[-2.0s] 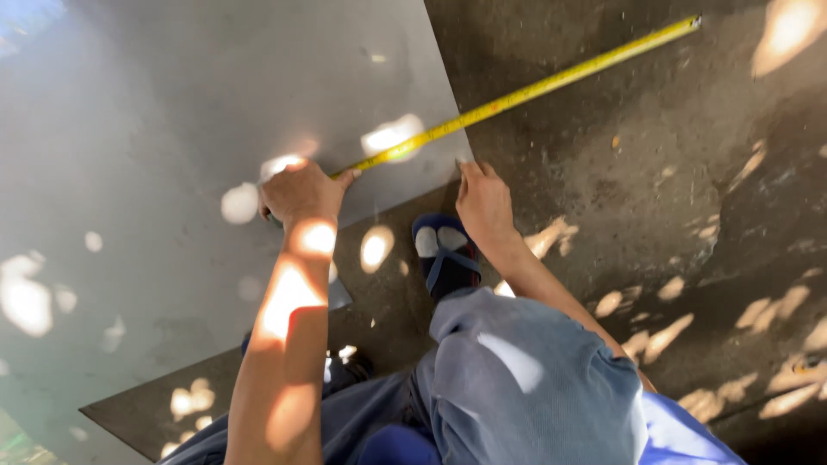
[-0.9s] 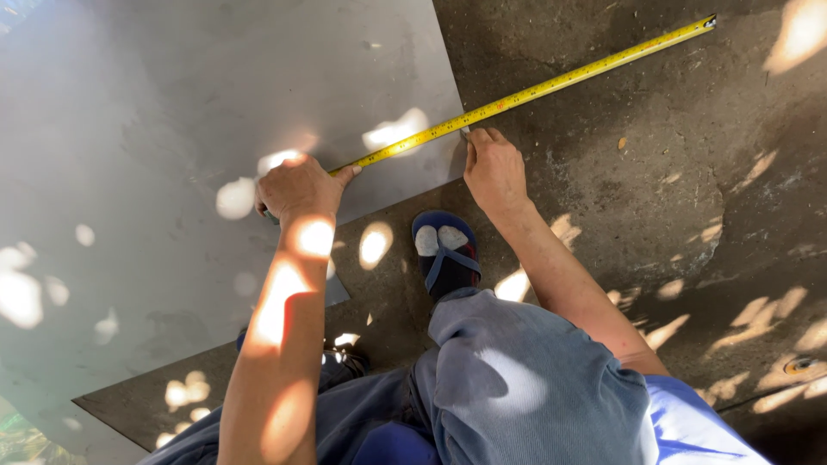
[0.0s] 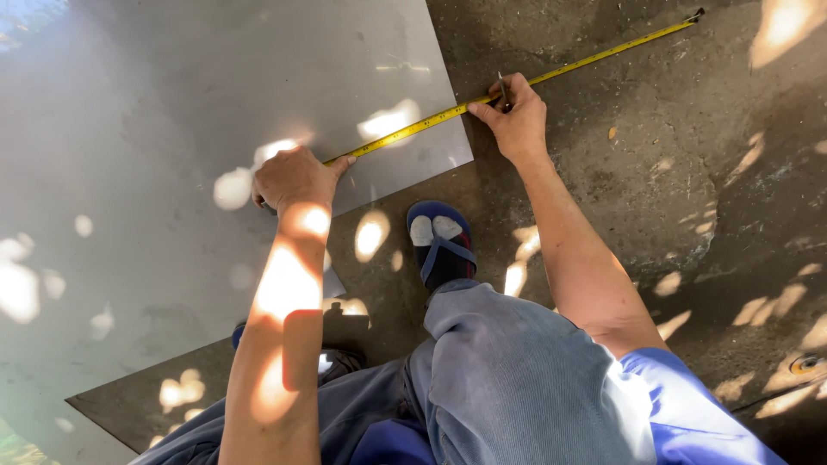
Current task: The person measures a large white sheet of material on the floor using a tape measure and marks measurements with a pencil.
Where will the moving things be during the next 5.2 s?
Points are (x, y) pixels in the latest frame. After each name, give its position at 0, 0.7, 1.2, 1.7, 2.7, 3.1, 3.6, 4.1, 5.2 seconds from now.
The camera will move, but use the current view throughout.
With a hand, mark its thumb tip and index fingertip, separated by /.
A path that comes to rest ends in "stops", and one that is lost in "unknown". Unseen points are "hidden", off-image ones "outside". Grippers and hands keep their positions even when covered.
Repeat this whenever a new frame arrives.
yellow tape measure: (463, 108) (455, 113) (453, 114) (467, 109) (473, 106) (471, 107) (468, 100) (458, 109) (382, 141)
dark pointed marking pencil: (503, 92) (497, 92) (496, 94) (446, 137) (445, 155) (450, 131) (452, 133) (515, 81) (474, 96)
left hand: (357, 166)/(299, 181) (350, 167)/(295, 184) (350, 168)/(294, 184) (350, 170)/(296, 184) (354, 168)/(301, 181) (355, 168)/(301, 182) (356, 165)/(299, 176) (346, 165)/(294, 173) (280, 194)/(229, 218)
right hand: (470, 108)/(493, 97) (462, 114)/(487, 103) (461, 113)/(487, 94) (451, 144)/(449, 129) (450, 161)/(454, 158) (455, 139)/(458, 133) (458, 141)/(464, 139) (503, 88)/(521, 65) (458, 111)/(474, 95)

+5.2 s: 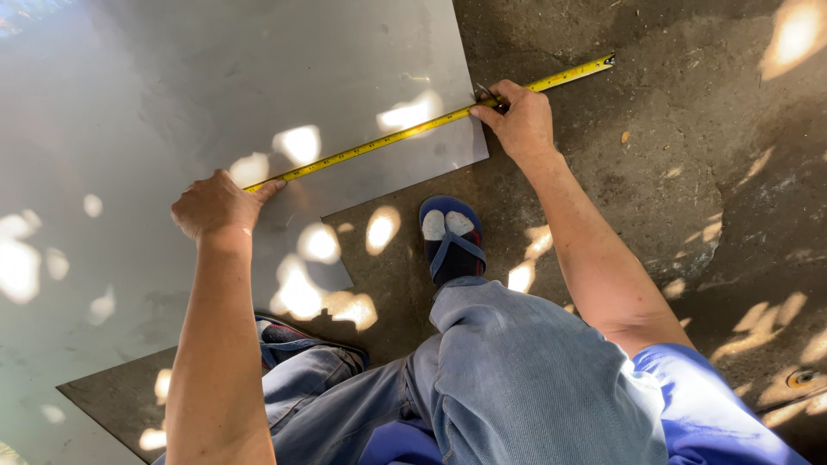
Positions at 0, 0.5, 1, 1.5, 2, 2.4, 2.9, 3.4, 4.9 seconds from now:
yellow tape measure: (394, 138) (398, 133) (400, 134) (400, 134) (400, 134) (400, 132) (383, 136) (342, 160) (301, 184)
dark pointed marking pencil: (490, 97) (488, 98) (486, 98) (485, 98) (485, 98) (488, 96) (489, 88) (506, 89) (509, 92)
left hand: (287, 187)/(234, 209) (291, 181)/(236, 201) (292, 182)/(236, 200) (292, 184)/(238, 203) (292, 184)/(237, 203) (291, 183)/(235, 197) (266, 186)/(211, 200) (152, 243)/(100, 255) (134, 264)/(78, 293)
right hand: (473, 111)/(489, 97) (472, 110)/(484, 98) (469, 112)/(484, 99) (467, 114)/(484, 99) (464, 115)/(484, 100) (464, 114)/(485, 98) (467, 111)/(493, 93) (484, 115)/(507, 103) (490, 118)/(512, 107)

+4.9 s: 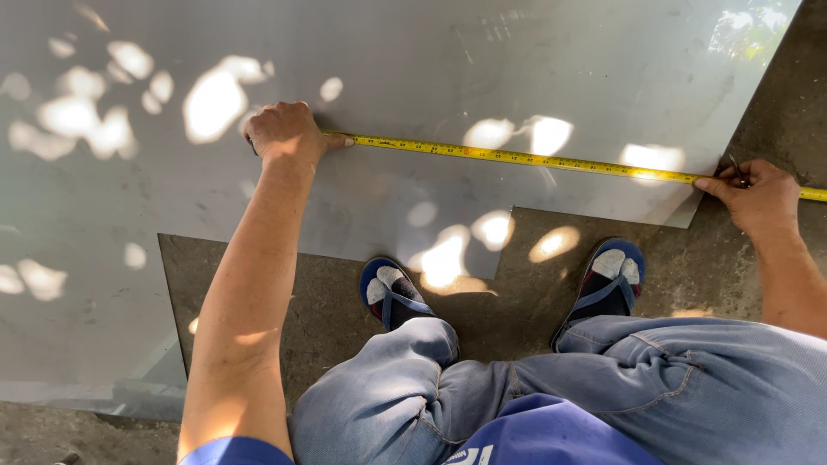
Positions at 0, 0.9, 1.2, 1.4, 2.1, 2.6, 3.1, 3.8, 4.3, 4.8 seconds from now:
yellow tape measure: (530, 159) (539, 159) (530, 156) (527, 154) (557, 158) (520, 154) (510, 159) (510, 159) (492, 154) (462, 151)
dark pointed marking pencil: (737, 172) (740, 173) (740, 171) (741, 169) (743, 171) (743, 170) (746, 175) (750, 177) (623, 61) (350, 145)
left hand: (355, 153)/(294, 153) (356, 152)/(293, 147) (357, 148)/(293, 140) (351, 149)/(291, 141) (359, 149)/(295, 140) (358, 146)/(295, 146) (330, 146)/(269, 148) (330, 149)/(268, 151) (330, 146)/(272, 131) (337, 141)/(275, 127)
right hand: (702, 185)/(727, 186) (702, 185)/(730, 186) (703, 182)/(734, 179) (702, 181)/(734, 176) (704, 183)/(734, 183) (708, 179)/(729, 183) (707, 184)/(729, 186) (713, 186)/(736, 187) (630, 72)/(617, 56) (357, 154)/(351, 141)

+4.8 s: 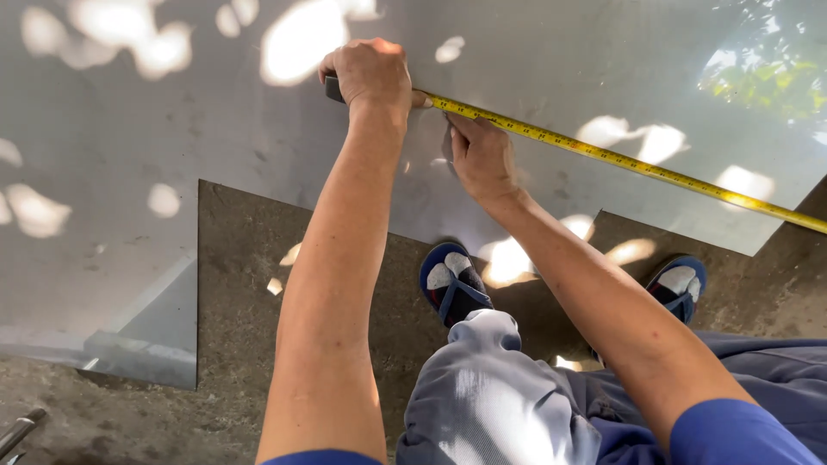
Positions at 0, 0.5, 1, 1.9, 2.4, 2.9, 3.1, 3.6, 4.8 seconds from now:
yellow tape measure: (571, 145) (565, 138) (561, 135) (572, 136) (563, 132) (575, 140) (588, 144) (580, 145) (569, 142)
dark pointed marking pencil: (447, 116) (443, 111) (446, 113) (444, 108) (445, 106) (505, 94) (504, 86) (495, 91) (489, 89)
left hand: (429, 109)/(363, 80) (426, 103)/(366, 74) (428, 104)/(365, 72) (426, 104)/(373, 76) (414, 98)/(369, 77) (400, 87)/(370, 75) (425, 105)/(365, 74) (422, 102)/(365, 73) (398, 98)/(341, 74)
right hand: (453, 128)/(448, 112) (447, 120)/(443, 108) (448, 118)/(444, 106) (452, 118)/(448, 106) (455, 119)/(453, 111) (479, 114)/(500, 104) (482, 114)/(498, 106) (475, 113)/(491, 108) (463, 111)/(489, 109)

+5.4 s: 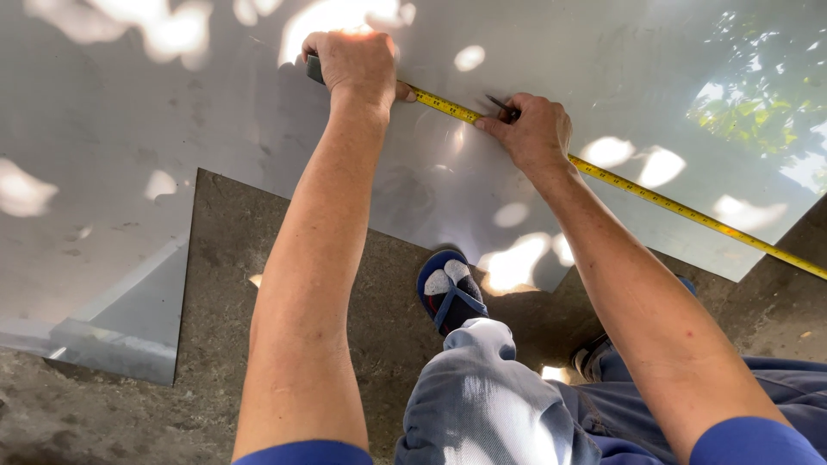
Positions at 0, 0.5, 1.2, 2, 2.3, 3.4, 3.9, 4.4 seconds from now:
yellow tape measure: (578, 163) (565, 156) (562, 154) (560, 153) (573, 158) (582, 165) (594, 167) (586, 167)
dark pointed marking pencil: (503, 106) (447, 119) (447, 117) (393, 178) (448, 119) (444, 151) (518, 105) (512, 109)
left hand: (411, 101)/(355, 70) (412, 104)/(358, 71) (415, 105)/(358, 65) (410, 101)/(359, 71) (392, 86)/(362, 58) (407, 103)/(364, 56) (419, 108)/(354, 71) (415, 108)/(352, 79)
right hand: (477, 126)/(500, 126) (451, 128)/(445, 116) (455, 128)/(449, 117) (421, 176)/(413, 169) (457, 131)/(448, 112) (453, 177)/(448, 158) (493, 130)/(513, 124) (488, 131)/(508, 128)

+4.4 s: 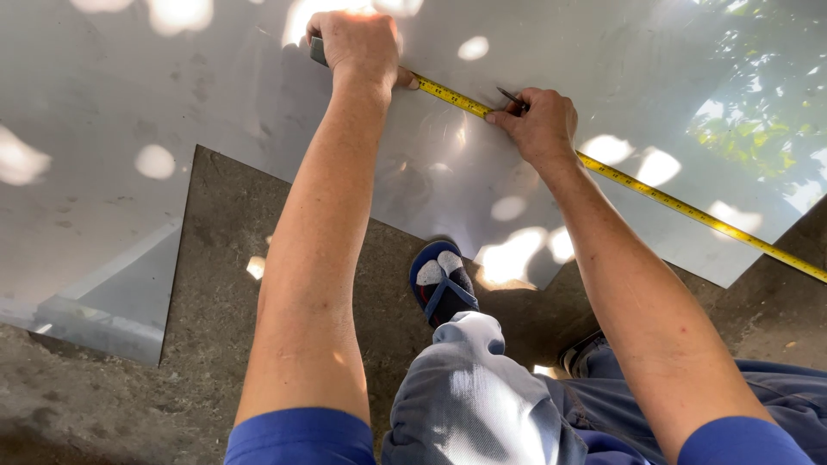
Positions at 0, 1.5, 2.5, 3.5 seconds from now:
yellow tape measure: (584, 160) (569, 154) stops
dark pointed marking pencil: (513, 99) (491, 100) (442, 102) (441, 104)
right hand: (488, 120)/(508, 119) (484, 120)/(491, 110) (448, 118)/(444, 99) (446, 117)/(446, 107)

